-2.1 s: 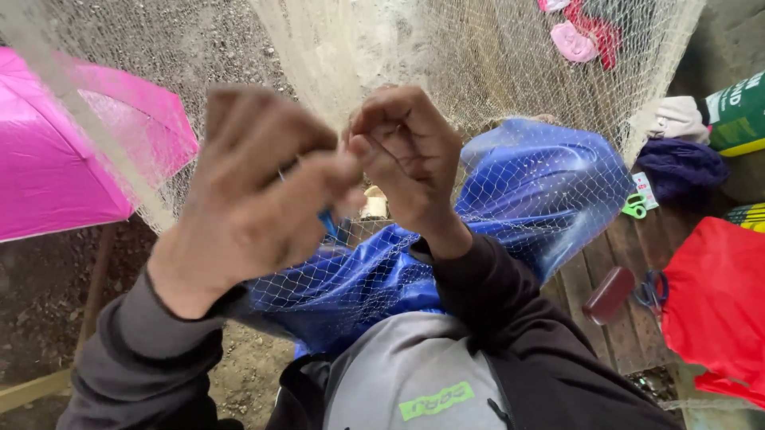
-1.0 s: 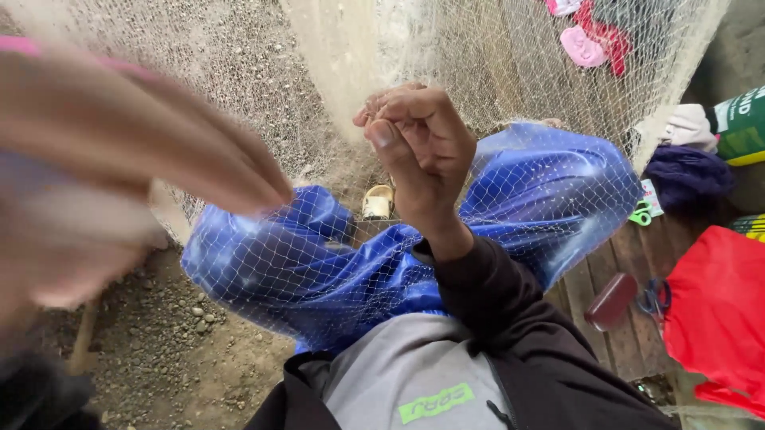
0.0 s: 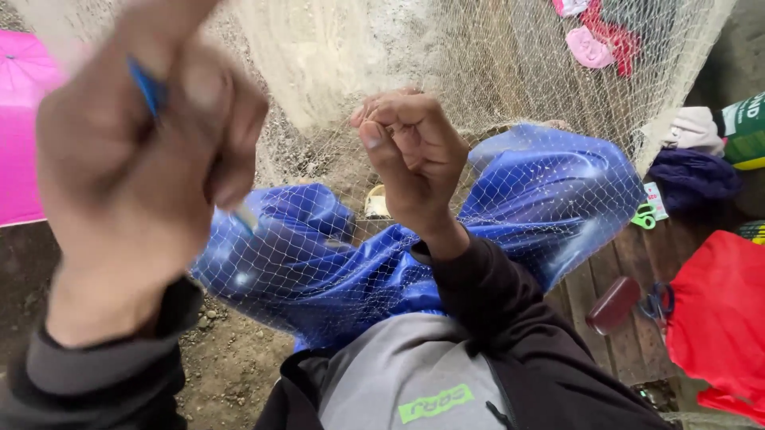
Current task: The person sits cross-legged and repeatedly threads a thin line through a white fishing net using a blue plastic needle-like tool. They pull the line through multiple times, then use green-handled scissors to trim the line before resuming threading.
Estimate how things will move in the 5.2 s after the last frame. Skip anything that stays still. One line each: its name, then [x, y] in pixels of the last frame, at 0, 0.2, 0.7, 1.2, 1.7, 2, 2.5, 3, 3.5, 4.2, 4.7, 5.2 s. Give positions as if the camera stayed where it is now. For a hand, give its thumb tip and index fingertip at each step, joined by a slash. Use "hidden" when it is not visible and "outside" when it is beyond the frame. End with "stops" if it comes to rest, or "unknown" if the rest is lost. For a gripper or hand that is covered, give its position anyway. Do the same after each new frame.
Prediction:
blue plastic netting needle: [185, 143] [247, 263] hidden hidden hidden [252, 237] [241, 390] hidden hidden hidden hidden hidden
green-handled scissors: [642, 216] [642, 216] [642, 216] [642, 216] [642, 216] [642, 216] [642, 216] [650, 209] [670, 240] [387, 280] [285, 309] [259, 129]
white fishing net: [382, 113] [382, 119] [384, 131] [383, 129] [389, 122] [394, 133] [390, 118] [390, 118] [390, 118] [390, 118] [390, 118] [370, 89]
left hand: [212, 92]/outside [258, 233]/[268, 169] [308, 240]/[342, 207] [310, 236]/[345, 202] [340, 202]/[369, 166] [345, 196]/[362, 153] [222, 333]/[203, 292] [289, 299]/[294, 256] [331, 297]/[335, 281] [388, 305]/[392, 268] [302, 335]/[272, 283] [251, 127]/[222, 89]
right hand: [372, 130]/[377, 125] [353, 144]/[354, 147] [360, 156]/[363, 151] [362, 153]/[363, 148] [392, 119]/[386, 104] [405, 163]/[391, 145] [655, 143]/[647, 146] [633, 225]/[642, 211] [686, 242]/[684, 239] [414, 277]/[424, 258] [315, 264]/[315, 238] [363, 73]/[331, 57]

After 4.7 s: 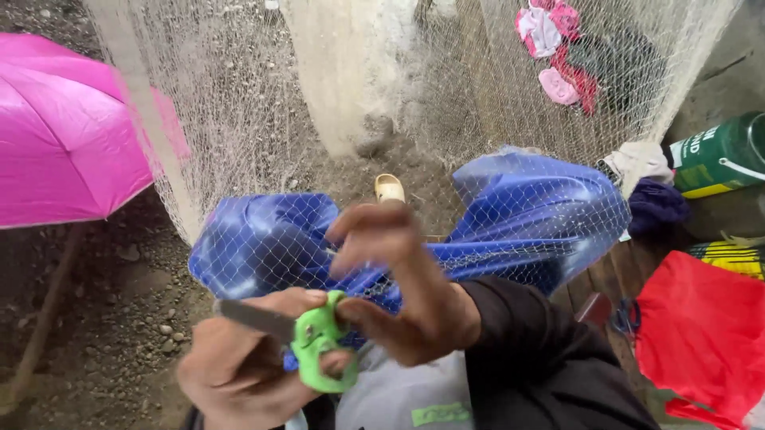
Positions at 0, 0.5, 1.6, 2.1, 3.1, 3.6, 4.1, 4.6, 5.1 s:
green-handled scissors: [304, 332] [282, 154] [299, 150] [302, 155] [277, 316] [407, 233] [399, 222] [428, 137] [367, 162]
white fishing net: [388, 143] [378, 118] [393, 129] [398, 128] [419, 104] [434, 110] [449, 109] [459, 112] [484, 121]
left hand: [341, 356]/[311, 304] [294, 152]/[273, 117] [314, 115]/[314, 101] [317, 115]/[319, 113] [385, 265]/[378, 266] [462, 232]/[465, 196] [471, 219]/[466, 172] [484, 157]/[496, 101] [402, 143]/[431, 110]
right hand: [358, 286]/[360, 260] [409, 110]/[384, 96] [434, 137]/[419, 110] [439, 139]/[424, 115] [485, 110]/[453, 61] [489, 100]/[476, 59] [488, 108]/[482, 87] [507, 114]/[501, 108] [511, 135]/[498, 129]

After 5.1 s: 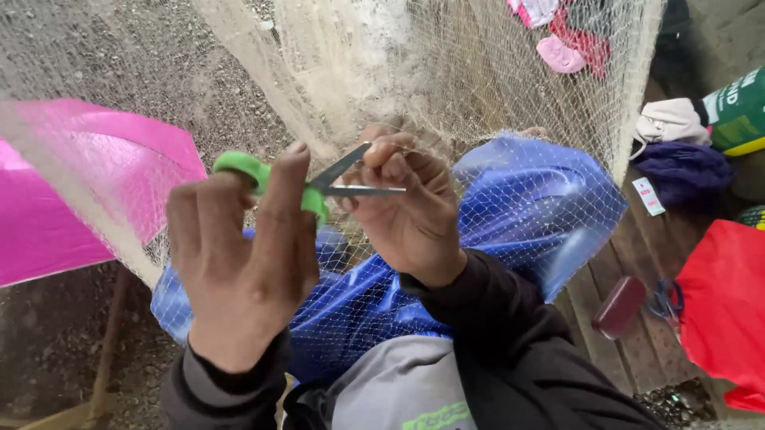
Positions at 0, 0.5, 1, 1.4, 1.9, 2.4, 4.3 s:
green-handled scissors: [311, 190] [329, 168] [330, 170] [329, 173] [269, 225] [304, 372] [583, 283]
white fishing net: [394, 143] [389, 147] [380, 147] [381, 147] [375, 140] [350, 157] [350, 157]
left hand: [278, 192]/[298, 157] [310, 177]/[304, 136] [308, 185]/[304, 140] [313, 187]/[304, 143] [276, 219]/[257, 184] [304, 374]/[262, 351] outside/[145, 417]
right hand: [395, 166]/[373, 165] [392, 168]/[375, 169] [387, 165]/[371, 160] [388, 165]/[380, 150] [384, 153]/[363, 136] [335, 326]/[278, 270] [657, 243]/[658, 240]

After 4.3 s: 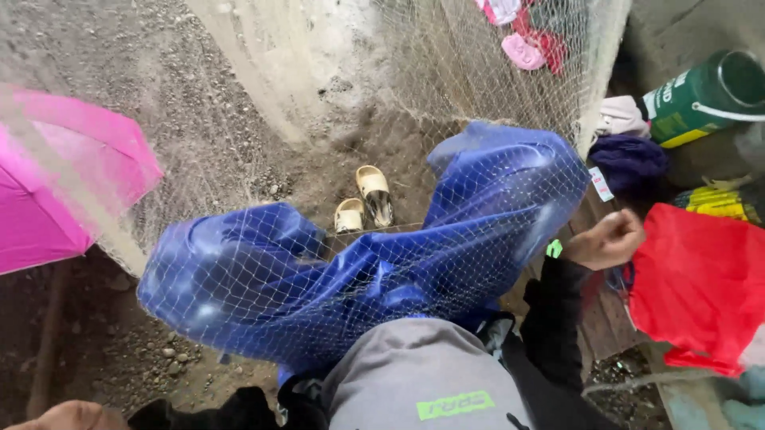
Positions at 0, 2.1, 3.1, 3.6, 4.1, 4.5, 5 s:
blue plastic netting needle: hidden [7, 388] [207, 148] [299, 145] [186, 351] [317, 355] [367, 335]
white fishing net: [365, 131] [335, 121] [345, 122] [363, 117] [347, 124] [325, 131] [311, 147]
left hand: outside/[137, 417] [24, 385]/[27, 376] [252, 120]/[267, 128] [371, 155]/[350, 124] [297, 260]/[225, 216] [369, 323]/[378, 282] [411, 314]/[426, 273]
right hand: [624, 215]/[624, 213] [306, 131]/[300, 126] [319, 132]/[314, 121] [318, 137]/[313, 134] [322, 145]/[306, 126] [306, 168]/[306, 130] [310, 171]/[316, 161]

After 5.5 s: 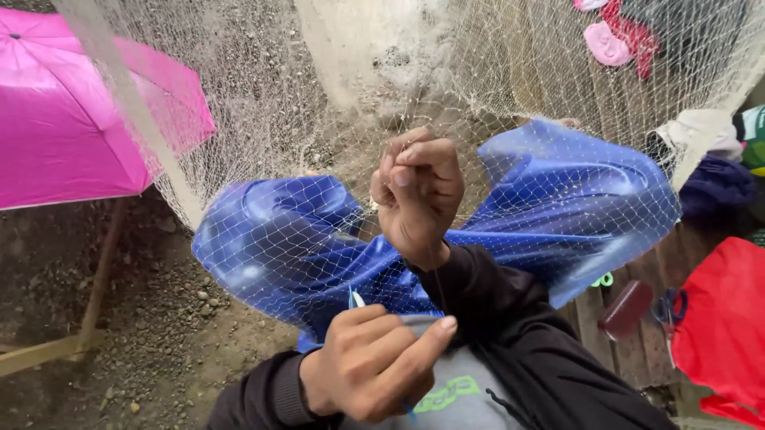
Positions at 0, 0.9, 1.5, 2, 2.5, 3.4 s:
blue plastic netting needle: [381, 351] [395, 359] [396, 343] [398, 337] [219, 340] [137, 91]
white fishing net: [404, 146] [415, 154] [415, 150] [421, 156] [432, 144] [432, 140]
left hand: [424, 352]/[447, 321] [448, 357]/[467, 339] [447, 335]/[456, 312] [452, 324]/[457, 305] [284, 303]/[280, 281] [323, 143]/[303, 154]
right hand: [402, 173]/[404, 168] [417, 176]/[420, 172] [418, 167]/[421, 164] [428, 182]/[433, 169] [436, 157]/[435, 151] [422, 156]/[423, 146]

